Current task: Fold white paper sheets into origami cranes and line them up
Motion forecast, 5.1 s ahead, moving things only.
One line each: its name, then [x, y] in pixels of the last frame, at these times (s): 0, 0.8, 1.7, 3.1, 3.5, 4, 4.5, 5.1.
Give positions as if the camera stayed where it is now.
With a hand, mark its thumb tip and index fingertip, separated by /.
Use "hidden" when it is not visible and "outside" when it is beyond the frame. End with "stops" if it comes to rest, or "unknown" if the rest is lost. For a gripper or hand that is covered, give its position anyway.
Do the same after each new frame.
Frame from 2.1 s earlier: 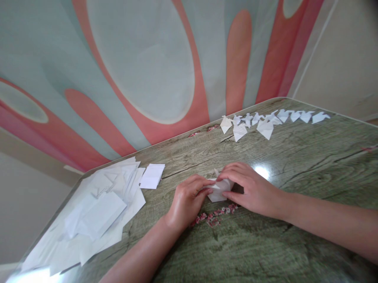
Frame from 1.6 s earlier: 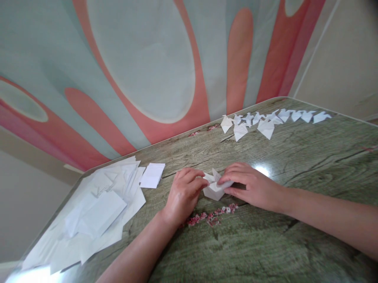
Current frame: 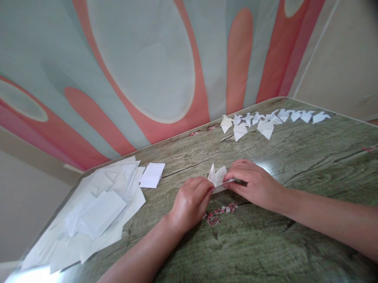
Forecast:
partly folded white paper crane: [218, 180] [219, 181] [226, 191] [218, 187] [220, 185] [223, 201] stops
left hand: [211, 191]/[215, 191] [211, 191]/[215, 192] [217, 194]/[219, 186] [208, 179]/[206, 183] [207, 180]/[206, 184] [213, 195]/[219, 186] [217, 196]/[220, 190] [216, 195]/[220, 189]
right hand: [226, 183]/[226, 184] [227, 181]/[226, 182] [225, 184]/[222, 181] [227, 188]/[221, 178] [227, 179]/[225, 174] [227, 189]/[224, 197] [226, 196]/[226, 193] [229, 198]/[224, 191]

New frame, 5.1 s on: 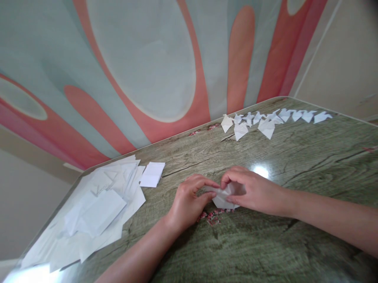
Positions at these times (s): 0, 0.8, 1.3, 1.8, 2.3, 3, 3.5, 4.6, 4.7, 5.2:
left hand: [217, 194]/[220, 188] [212, 191]/[218, 186] [210, 188]/[213, 183] [210, 189]/[215, 185] [205, 183]/[209, 184] [208, 187]/[212, 187] [219, 201]/[220, 190] [214, 190]/[218, 192] [213, 189]/[217, 190] [219, 195]/[222, 191]
right hand: [229, 198]/[224, 191] [227, 194]/[222, 186] [228, 193]/[222, 185] [229, 192]/[221, 183] [226, 192]/[220, 187] [225, 188]/[218, 185] [226, 187]/[221, 188] [225, 194]/[221, 195] [225, 193]/[222, 195] [225, 192]/[225, 195]

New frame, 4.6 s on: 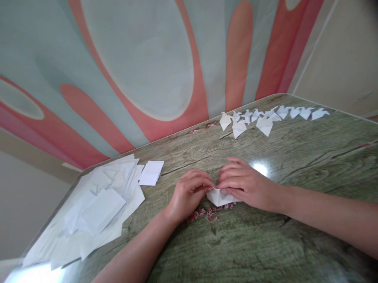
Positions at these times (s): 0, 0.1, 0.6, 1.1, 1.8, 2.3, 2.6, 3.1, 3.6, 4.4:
left hand: [213, 188]/[217, 189] [211, 186]/[215, 187] [217, 192]/[220, 188] [217, 191]/[220, 190] [212, 193]/[219, 194] [215, 192]/[218, 191] [213, 188]/[212, 189] [217, 193]/[216, 194] [210, 185]/[211, 179] [213, 187]/[213, 189]
right hand: [223, 191]/[219, 192] [223, 190]/[220, 192] [223, 189]/[223, 192] [223, 189]/[221, 191] [224, 180]/[220, 180] [226, 177]/[224, 178] [226, 174]/[225, 176] [223, 184]/[222, 187] [225, 179]/[223, 181] [223, 184]/[228, 188]

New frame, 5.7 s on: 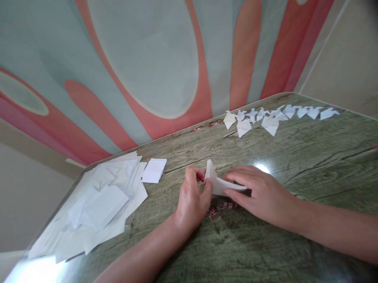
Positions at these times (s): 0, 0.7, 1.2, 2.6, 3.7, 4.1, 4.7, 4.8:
left hand: [206, 180]/[203, 174] [207, 182]/[212, 174] [210, 186]/[216, 181] [208, 180]/[214, 181] [222, 191]/[224, 185] stops
right hand: [227, 191]/[225, 185] [232, 174]/[226, 169] [233, 174]/[227, 176] [233, 184]/[222, 175] [229, 184]/[222, 179] [229, 181]/[224, 179] stops

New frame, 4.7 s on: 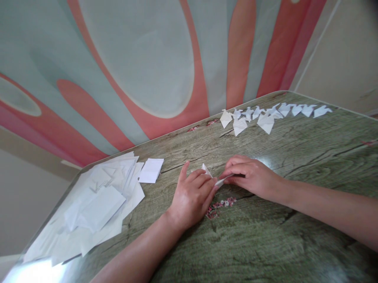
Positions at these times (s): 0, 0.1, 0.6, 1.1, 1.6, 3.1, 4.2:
partly folded white paper crane: [217, 183] [218, 183] [217, 182] [216, 182] [216, 181] [210, 188] [216, 198]
left hand: [216, 189]/[221, 184] [216, 189]/[221, 183] [214, 188]/[220, 184] [212, 187]/[219, 182] [213, 187]/[219, 183] [204, 180]/[209, 171] [216, 186]/[216, 180]
right hand: [225, 179]/[221, 180] [225, 179]/[221, 180] [225, 178]/[221, 178] [224, 177]/[222, 179] [224, 178]/[219, 173] [227, 180]/[221, 184] [224, 185]/[226, 190]

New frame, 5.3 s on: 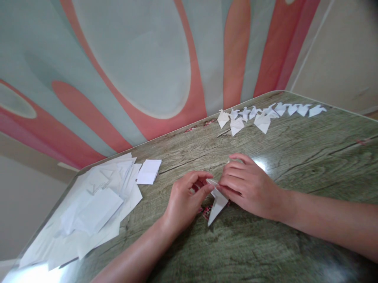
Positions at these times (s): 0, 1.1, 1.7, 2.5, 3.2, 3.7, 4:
partly folded white paper crane: [218, 200] [213, 195] [213, 195] [207, 191] [210, 175] [211, 177] [209, 170]
left hand: [211, 184]/[211, 179] [214, 185]/[214, 181] [214, 186]/[213, 186] [204, 181]/[201, 182] [202, 180]/[205, 175] [213, 191]/[219, 186] [202, 177]/[203, 178]
right hand: [220, 185]/[222, 190] [222, 185]/[220, 188] [223, 184]/[220, 190] [220, 184]/[215, 185] [220, 184]/[215, 187] [221, 183]/[215, 186] [223, 178]/[218, 158]

